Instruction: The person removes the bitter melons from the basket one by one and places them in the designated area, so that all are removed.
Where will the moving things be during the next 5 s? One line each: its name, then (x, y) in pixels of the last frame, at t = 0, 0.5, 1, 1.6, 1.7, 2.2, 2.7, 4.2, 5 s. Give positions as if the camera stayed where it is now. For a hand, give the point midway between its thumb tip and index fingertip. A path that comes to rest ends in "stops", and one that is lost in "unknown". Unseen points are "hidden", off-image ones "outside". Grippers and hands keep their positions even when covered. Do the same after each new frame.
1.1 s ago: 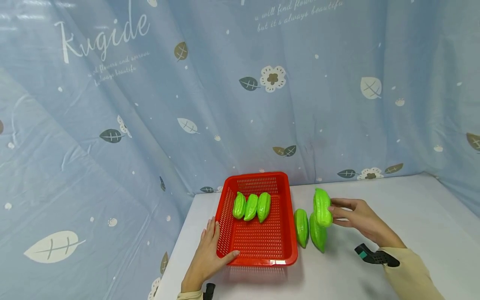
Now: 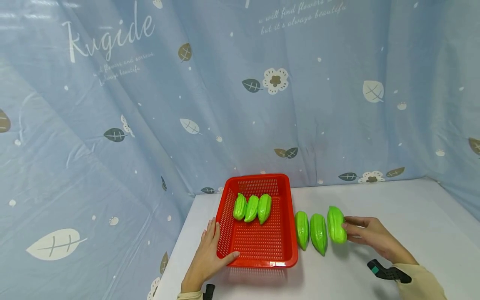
green bitter melon: (337, 225) (337, 231) (338, 234) stops
right hand: (345, 223) (345, 229) (345, 231) (343, 232) (343, 232) (343, 232) (345, 232) (319, 202) (282, 198)

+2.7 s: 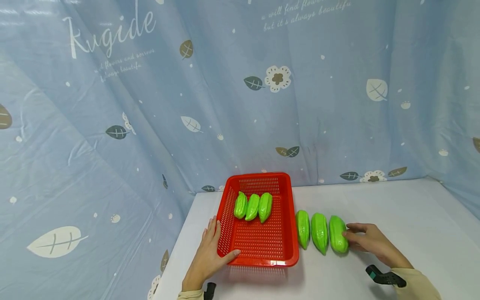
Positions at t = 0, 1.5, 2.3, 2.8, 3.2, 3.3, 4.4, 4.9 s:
right hand: (346, 232) (321, 202) (283, 197) (269, 199) (265, 200) (265, 201) (267, 209) (267, 210)

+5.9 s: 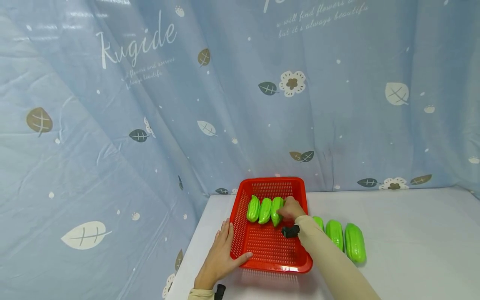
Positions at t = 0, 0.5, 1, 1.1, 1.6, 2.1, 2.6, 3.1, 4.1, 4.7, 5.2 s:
green bitter melon: (277, 211) (275, 208) (275, 204) (275, 204) (282, 203) (295, 207) (317, 213) (337, 215) (368, 223) (375, 231) (377, 238)
right hand: (279, 213) (278, 207) (278, 202) (278, 203) (286, 202) (301, 206) (325, 213) (347, 215) (380, 225) (387, 232) (388, 240)

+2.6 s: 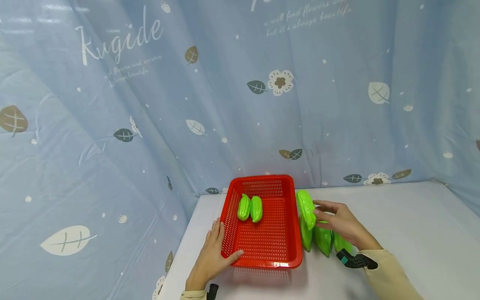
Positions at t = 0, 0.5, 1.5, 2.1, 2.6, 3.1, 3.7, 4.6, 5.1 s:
green bitter melon: (306, 209) (325, 210) (354, 218) (361, 225) (362, 232) (363, 235) stops
right hand: (314, 209) (334, 210) (365, 218) (372, 226) (373, 233) (373, 237) (371, 239) (372, 238) (378, 230)

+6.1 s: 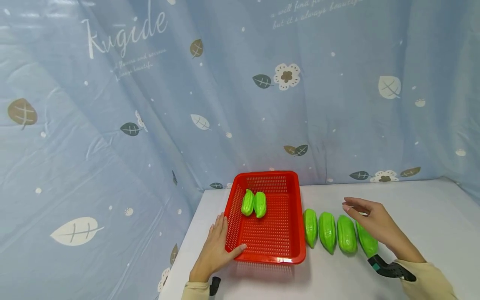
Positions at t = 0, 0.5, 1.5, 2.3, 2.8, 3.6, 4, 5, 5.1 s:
right hand: (345, 205) (314, 198) (271, 198) (265, 202) (266, 203) (263, 208) (260, 208) stops

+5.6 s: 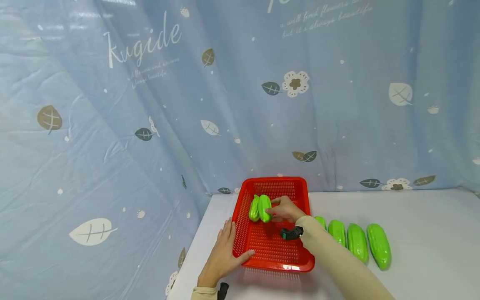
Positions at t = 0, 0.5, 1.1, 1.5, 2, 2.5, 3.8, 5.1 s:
green bitter melon: (265, 208) (269, 206) (284, 207) (295, 208) (312, 208) (329, 207) (370, 212) (392, 222)
right hand: (267, 209) (272, 207) (287, 207) (300, 208) (318, 208) (336, 208) (381, 213) (406, 225)

